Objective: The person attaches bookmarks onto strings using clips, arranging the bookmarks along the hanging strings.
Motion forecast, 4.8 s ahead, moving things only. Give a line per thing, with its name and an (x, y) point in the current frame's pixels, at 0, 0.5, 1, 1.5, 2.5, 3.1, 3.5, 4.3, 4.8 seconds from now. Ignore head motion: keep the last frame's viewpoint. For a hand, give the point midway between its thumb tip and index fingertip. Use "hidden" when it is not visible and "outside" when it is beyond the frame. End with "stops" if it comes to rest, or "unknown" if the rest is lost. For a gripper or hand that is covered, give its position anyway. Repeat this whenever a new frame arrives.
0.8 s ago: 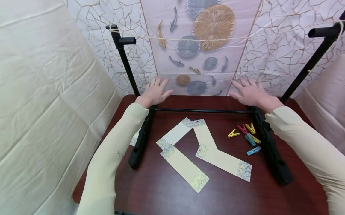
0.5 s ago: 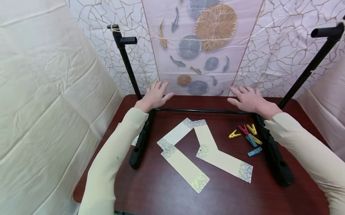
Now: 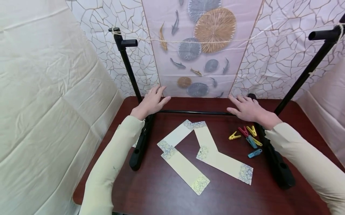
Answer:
cream bookmark with patterned ends: hidden hidden hidden (120, 141) (120, 141) (118, 141) (119, 141) (119, 136) (119, 130)
yellow clothespin: (234, 137) (234, 137) (234, 137) (234, 137) (234, 137) (233, 137) (234, 136) (232, 127) (228, 122)
left hand: (171, 92) (167, 101) (159, 106) (143, 110) (124, 128) (124, 133) (125, 136) (124, 130) (122, 121)
right hand: (231, 103) (232, 112) (233, 121) (234, 127) (238, 136) (241, 139) (241, 138) (237, 127) (233, 121)

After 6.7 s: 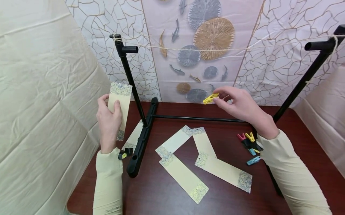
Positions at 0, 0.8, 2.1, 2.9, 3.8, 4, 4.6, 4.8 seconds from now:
cream bookmark with patterned ends: (119, 111) (136, 100) (152, 79) (153, 77) (152, 78) (152, 78) (155, 80) (155, 80)
yellow clothespin: (211, 99) (198, 81) (175, 48) (162, 36) (152, 45) (152, 45) (151, 49) (151, 49)
left hand: (117, 99) (134, 87) (150, 68) (149, 66) (149, 68) (148, 68) (144, 74) (140, 78)
right hand: (216, 98) (204, 81) (182, 48) (169, 32) (160, 39) (160, 40) (165, 45) (172, 54)

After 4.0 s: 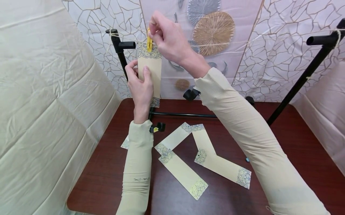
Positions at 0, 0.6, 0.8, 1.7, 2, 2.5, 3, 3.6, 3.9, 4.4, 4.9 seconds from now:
off-white bookmark with patterned ends: (126, 142) (126, 142) (126, 142) (126, 142) (126, 142) (126, 142) (126, 142) (126, 142) (134, 132) stops
blue clothespin: (247, 159) (247, 159) (247, 159) (247, 159) (247, 159) (247, 159) (247, 159) (247, 159) (250, 156) (252, 156) (249, 152)
left hand: (146, 65) (142, 71) (138, 75) (130, 90) (132, 95) (134, 104) (137, 117) (139, 124) (138, 126) (138, 133) (136, 134)
right hand: (158, 35) (163, 41) (171, 49) (207, 89) (217, 98) (225, 115) (234, 134) (247, 151) (249, 155) (256, 159) (253, 157)

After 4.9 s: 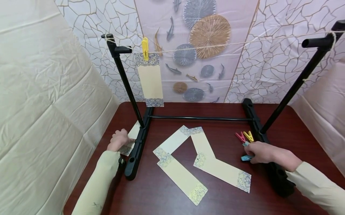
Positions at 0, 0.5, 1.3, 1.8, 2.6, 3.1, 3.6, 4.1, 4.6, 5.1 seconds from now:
off-white bookmark with patterned ends: (132, 138) (131, 136) (123, 131) (118, 124) (110, 112) (107, 105) (108, 100) (120, 95) (142, 94) (160, 93)
blue clothespin: (247, 158) (243, 152) (240, 142) (240, 135) (236, 118) (233, 107) (230, 94) (222, 86) (214, 75) (208, 57)
left hand: (134, 138) (133, 137) (124, 131) (117, 123) (110, 114) (108, 110) (111, 106) (122, 102) (143, 100) (158, 98)
right hand: (253, 160) (248, 153) (245, 145) (244, 137) (242, 120) (241, 108) (239, 96) (230, 85) (222, 73) (211, 55)

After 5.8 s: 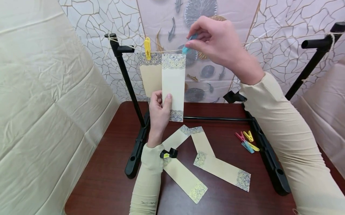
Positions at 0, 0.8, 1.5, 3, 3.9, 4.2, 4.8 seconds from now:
blue clothespin: (189, 45) (177, 48) (176, 52) stops
left hand: (171, 94) (172, 93) (171, 94) (174, 114) (176, 139) (175, 147) (172, 160)
right hand: (191, 41) (177, 39) (174, 41) (221, 97) (237, 127) (241, 135) (246, 145)

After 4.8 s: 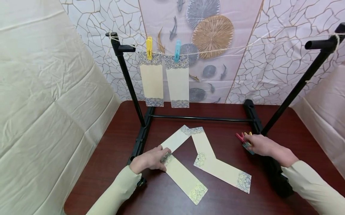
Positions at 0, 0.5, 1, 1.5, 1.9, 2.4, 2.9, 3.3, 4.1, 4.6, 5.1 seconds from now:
cream bookmark with patterned ends: (183, 178) (183, 178) (184, 178) (185, 173) (191, 166) (195, 161) (193, 144) (190, 145) (194, 132) (197, 124) (200, 116)
blue clothespin: (249, 148) (250, 152) (252, 153) (252, 152) (251, 150) (246, 145) (238, 137) (233, 129) (227, 104) (224, 91) (221, 81)
left hand: (172, 160) (172, 161) (172, 162) (171, 159) (175, 156) (178, 149) (181, 136) (183, 130) (190, 113) (194, 104) (198, 95)
right hand: (247, 146) (248, 148) (249, 150) (250, 149) (250, 147) (246, 143) (240, 135) (236, 129) (229, 101) (225, 90) (224, 78)

